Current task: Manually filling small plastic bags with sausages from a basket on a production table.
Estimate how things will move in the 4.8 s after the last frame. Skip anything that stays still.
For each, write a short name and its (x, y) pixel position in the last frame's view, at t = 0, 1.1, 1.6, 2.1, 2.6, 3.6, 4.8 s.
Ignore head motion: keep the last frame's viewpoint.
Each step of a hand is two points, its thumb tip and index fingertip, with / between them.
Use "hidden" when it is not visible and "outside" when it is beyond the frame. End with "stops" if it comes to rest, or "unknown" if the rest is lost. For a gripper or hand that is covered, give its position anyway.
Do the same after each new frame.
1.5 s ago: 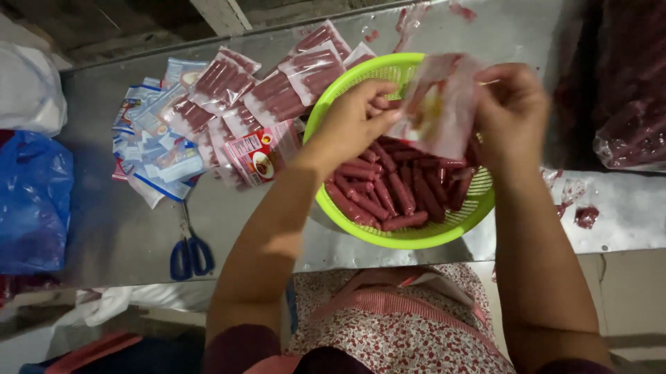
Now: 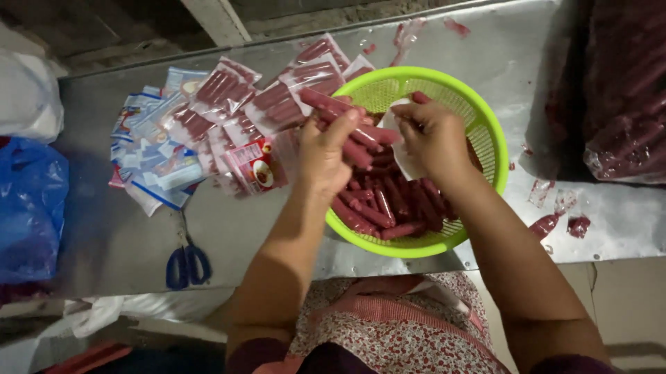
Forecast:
small printed plastic bag: (407, 140) (379, 164) (382, 152) (380, 151) (383, 151) (445, 152) (429, 182)
handful of red sausages: (349, 125) (346, 125) (349, 129) (381, 161) (384, 159) (440, 159) (425, 191)
left hand: (361, 116)/(349, 102) (373, 118)/(363, 111) (372, 132)/(350, 117) (339, 95)/(338, 91) (369, 147)/(373, 135) (359, 149)/(355, 133) (416, 180)/(406, 168)
right hand: (400, 121)/(395, 111) (375, 123)/(371, 122) (381, 115)/(376, 116) (384, 120)/(378, 120) (376, 118)/(369, 123) (487, 144)/(438, 133) (434, 174)/(425, 163)

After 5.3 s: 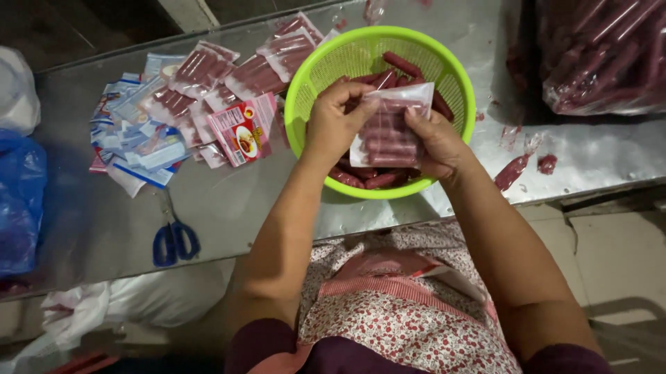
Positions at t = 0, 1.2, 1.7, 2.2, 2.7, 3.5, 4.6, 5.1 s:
small printed plastic bag: (390, 127) (401, 119) (197, 40) (191, 81) stops
small printed plastic bag: (243, 131) (243, 131) (243, 131) (243, 131) (246, 109) (296, 109) (409, 105) (406, 93)
handful of red sausages: (389, 135) (400, 127) (200, 45) (191, 81) stops
left hand: (381, 103)/(375, 89) (374, 108)/(371, 113) (187, 12)/(191, 12) (172, 102)/(165, 93) (224, 112)/(219, 109) (270, 98)/(273, 89) (395, 117)/(392, 101) (388, 104)/(384, 92)
right hand: (400, 110)/(392, 111) (412, 101)/(400, 105) (406, 114)/(396, 104) (404, 118)/(393, 108) (386, 122)/(378, 110) (325, 121)/(320, 112) (397, 108)/(401, 119) (430, 94)/(428, 104)

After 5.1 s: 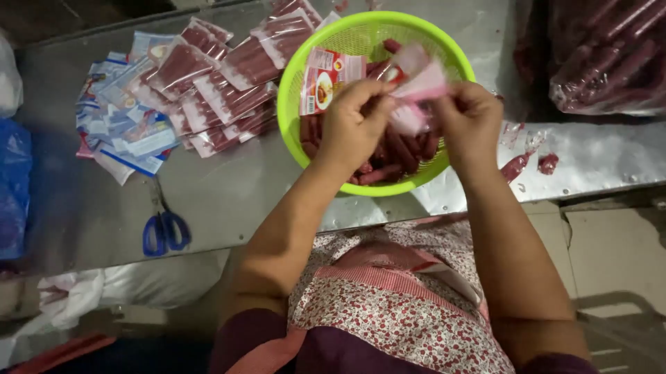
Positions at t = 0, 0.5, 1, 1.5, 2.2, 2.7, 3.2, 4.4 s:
small printed plastic bag: (414, 88) (471, 56) (483, 68) (511, 120) (548, 85) (416, 61) (398, 86) (426, 92)
handful of red sausages: hidden hidden hidden (416, 83) (410, 75) (390, 86) (391, 87) (430, 83)
left hand: (395, 100)/(391, 87) (398, 84)/(401, 57) (419, 113)/(431, 87) (417, 100)/(414, 76) (415, 90)/(403, 63) (410, 86)/(387, 62) (416, 87)/(385, 65) (385, 131)/(375, 120)
right hand: (439, 90)/(436, 100) (513, 36)/(508, 31) (526, 42)/(523, 37) (558, 95)/(556, 87) (598, 45)/(592, 39) (432, 34)/(427, 27) (395, 72)/(386, 71) (428, 54)/(420, 55)

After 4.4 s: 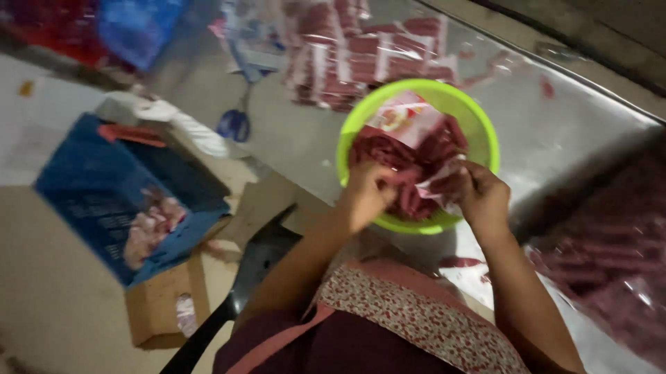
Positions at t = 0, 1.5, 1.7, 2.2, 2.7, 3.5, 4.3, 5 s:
small printed plastic bag: (442, 185) (409, 210) (412, 206) (420, 199) (380, 208) (314, 270) (389, 224) (340, 64)
handful of red sausages: (442, 187) (409, 214) (411, 209) (421, 201) (380, 208) (314, 270) (387, 226) (340, 64)
left hand: (393, 191)/(394, 179) (407, 218)/(408, 200) (410, 236)/(395, 204) (413, 216)/(394, 195) (356, 231)/(352, 224) (280, 275)/(267, 257) (373, 204)/(372, 207) (316, 48)/(310, 53)
right hand: (456, 171)/(454, 165) (413, 193)/(408, 197) (417, 191)/(414, 196) (439, 192)/(417, 188) (380, 220)/(373, 195) (333, 249)/(298, 240) (428, 189)/(391, 184) (476, 195)/(465, 186)

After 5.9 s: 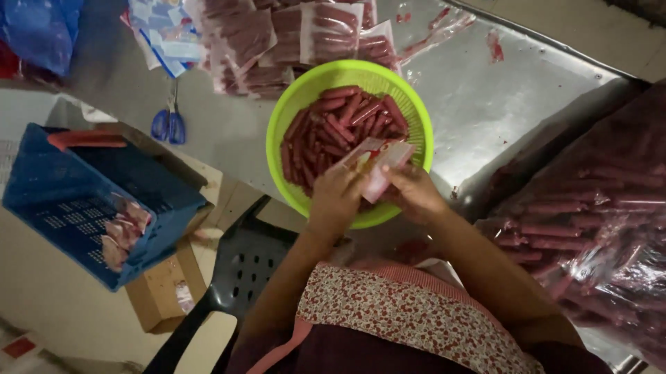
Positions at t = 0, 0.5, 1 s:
small printed plastic bag: (375, 166) (390, 197) (391, 191)
left hand: (368, 178)/(369, 170) (380, 222)/(376, 206) (369, 200)/(372, 196)
right hand: (385, 160)/(379, 162) (388, 204)/(391, 202) (414, 186)/(411, 186)

